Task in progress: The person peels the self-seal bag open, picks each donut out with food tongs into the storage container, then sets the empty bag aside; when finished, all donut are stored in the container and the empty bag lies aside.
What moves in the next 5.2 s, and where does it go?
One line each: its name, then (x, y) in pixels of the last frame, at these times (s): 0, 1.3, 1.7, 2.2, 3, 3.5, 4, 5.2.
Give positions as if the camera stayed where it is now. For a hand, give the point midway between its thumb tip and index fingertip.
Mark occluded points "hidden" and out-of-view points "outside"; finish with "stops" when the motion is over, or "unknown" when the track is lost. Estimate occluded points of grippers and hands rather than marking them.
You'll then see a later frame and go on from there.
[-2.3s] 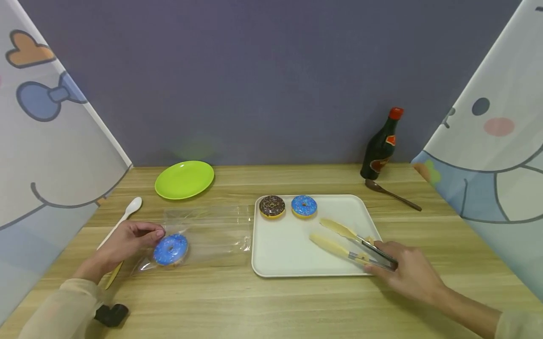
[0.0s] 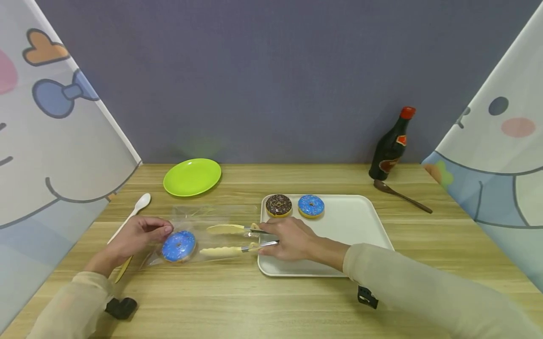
metal food tongs with yellow tips: (243, 241) (225, 242) (225, 242) (231, 240) (261, 243) (287, 245) (312, 254) (386, 251)
blue frosted donut with sprinkles: (179, 247) (179, 247) (178, 247) (185, 242) (218, 237) (243, 232) (267, 237) (339, 217)
right hand: (256, 244) (239, 244) (238, 245) (245, 244) (278, 251) (304, 255) (331, 266) (410, 273)

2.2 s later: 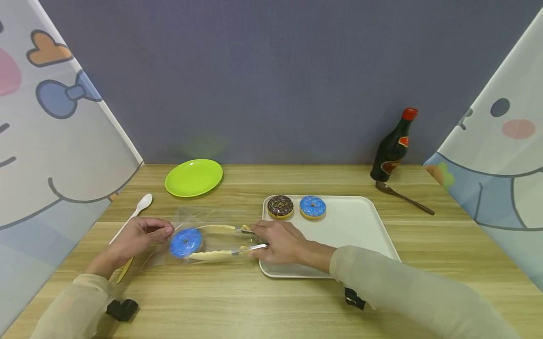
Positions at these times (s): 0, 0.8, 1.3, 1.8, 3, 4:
metal food tongs with yellow tips: (232, 241) (263, 243) (289, 246) (314, 255) (388, 253) (381, 234)
blue frosted donut with sprinkles: (187, 243) (219, 237) (245, 233) (269, 238) (341, 218) (343, 208)
right hand: (247, 245) (280, 252) (306, 256) (333, 267) (413, 274) (407, 250)

